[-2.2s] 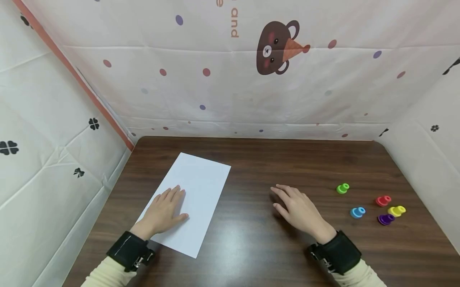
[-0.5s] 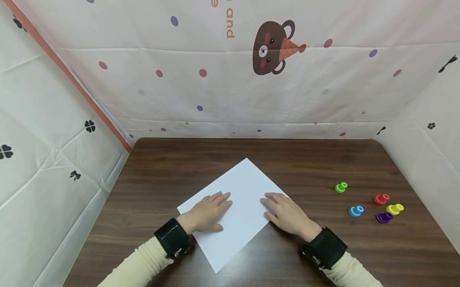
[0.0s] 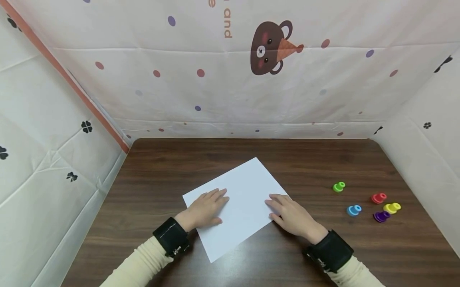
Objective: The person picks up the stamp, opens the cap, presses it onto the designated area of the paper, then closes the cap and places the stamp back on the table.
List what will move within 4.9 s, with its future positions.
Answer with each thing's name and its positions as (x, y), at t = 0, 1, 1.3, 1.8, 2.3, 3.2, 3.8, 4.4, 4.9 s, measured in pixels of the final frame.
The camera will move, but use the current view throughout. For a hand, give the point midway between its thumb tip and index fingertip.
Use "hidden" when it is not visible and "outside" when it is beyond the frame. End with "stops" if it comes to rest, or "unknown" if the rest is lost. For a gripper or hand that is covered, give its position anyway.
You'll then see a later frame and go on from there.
white paper sheet: (236, 206) (253, 195) stops
left hand: (226, 211) (232, 193) (232, 190) (233, 188) (231, 188) (222, 197) (215, 199) (214, 197) (214, 194)
right hand: (270, 210) (284, 216) (285, 215) (285, 215) (290, 211) (353, 205) (359, 210) (356, 213) (350, 208)

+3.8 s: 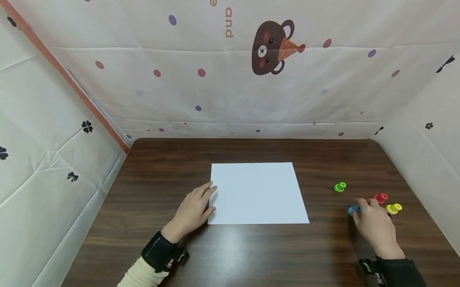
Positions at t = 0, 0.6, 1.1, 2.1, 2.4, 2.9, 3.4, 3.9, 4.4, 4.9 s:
blue stamp: (354, 210) (353, 210) (348, 206) (289, 182) (271, 180) (252, 184) (251, 186) (248, 188) (246, 189) (257, 181)
blue stamp cap: hidden hidden (343, 207) (283, 182) (265, 180) (246, 184) (245, 187) (242, 189) (240, 190) (215, 185)
left hand: (216, 199) (215, 198) (215, 194) (230, 190) (238, 187) (248, 187) (248, 189) (245, 192) (243, 193) (218, 187)
right hand: (360, 211) (357, 213) (351, 209) (292, 183) (274, 182) (253, 184) (250, 186) (248, 188) (247, 191) (258, 182)

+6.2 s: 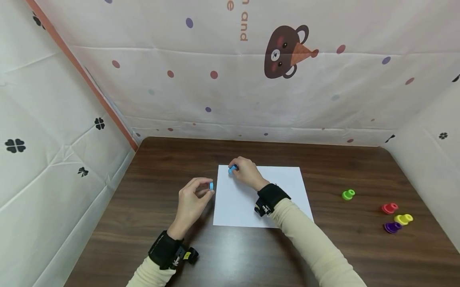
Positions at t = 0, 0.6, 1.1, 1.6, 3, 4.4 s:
blue stamp: (232, 170) (228, 171) (227, 173) (226, 172) (231, 172) (245, 186)
blue stamp cap: (211, 187) (212, 187) (213, 186) (214, 186) (213, 187) (237, 187)
left hand: (213, 188) (213, 188) (213, 187) (215, 187) (213, 188) (239, 190)
right hand: (232, 170) (228, 172) (228, 171) (228, 172) (231, 171) (245, 186)

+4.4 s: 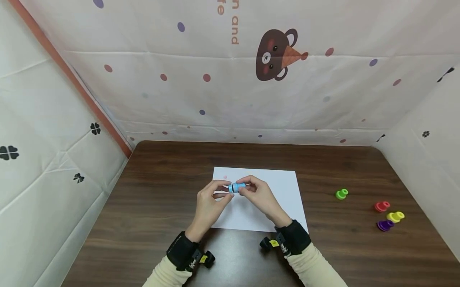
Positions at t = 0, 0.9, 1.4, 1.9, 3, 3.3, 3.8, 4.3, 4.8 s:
blue stamp: (239, 187) (239, 190) (240, 192) (246, 190) (245, 196) (239, 193) (207, 181) (191, 170) (192, 170)
blue stamp cap: (231, 188) (234, 191) (235, 193) (240, 192) (240, 198) (235, 196) hidden hidden hidden
left hand: (232, 191) (236, 194) (237, 196) (244, 195) (248, 199) (241, 196) (209, 183) (193, 171) (194, 170)
right hand: (239, 187) (239, 191) (240, 193) (245, 191) (246, 195) (249, 194) (269, 196) (293, 192) (305, 192)

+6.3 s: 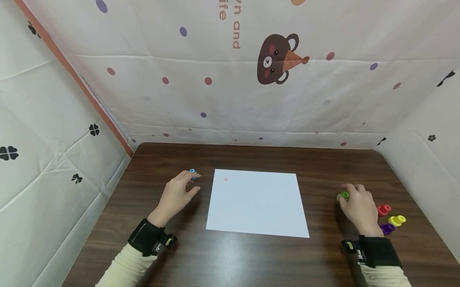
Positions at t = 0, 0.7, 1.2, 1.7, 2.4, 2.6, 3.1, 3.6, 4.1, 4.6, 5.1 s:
green stamp: (345, 196) (341, 196) (329, 189) (305, 182) (270, 183) (262, 185) (253, 190) (252, 192) (256, 190) (255, 184) (247, 179)
green stamp cap: hidden hidden (323, 190) (300, 183) (265, 184) (257, 185) (248, 190) (246, 192) (236, 190) (225, 188) (221, 189)
left hand: (199, 184) (204, 193) (208, 192) (218, 191) (241, 191) (245, 191) (250, 193) (250, 194) (240, 191) (228, 190) (224, 191)
right hand: (346, 194) (347, 197) (334, 189) (310, 183) (273, 185) (265, 187) (254, 191) (253, 193) (257, 192) (257, 185) (247, 180)

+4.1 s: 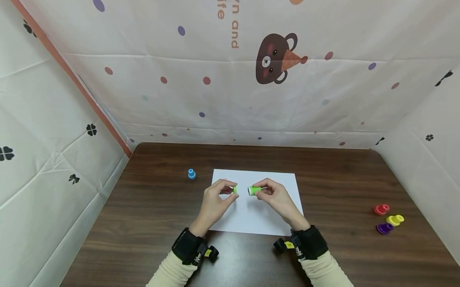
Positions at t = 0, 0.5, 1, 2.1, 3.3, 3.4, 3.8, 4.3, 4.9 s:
green stamp: (255, 190) (254, 184) (246, 179) (239, 178) stops
green stamp cap: (235, 190) (224, 189) (220, 189) (222, 193) stops
left hand: (238, 192) (227, 190) (223, 191) (224, 195) stops
right hand: (256, 192) (255, 185) (246, 180) (240, 180) stops

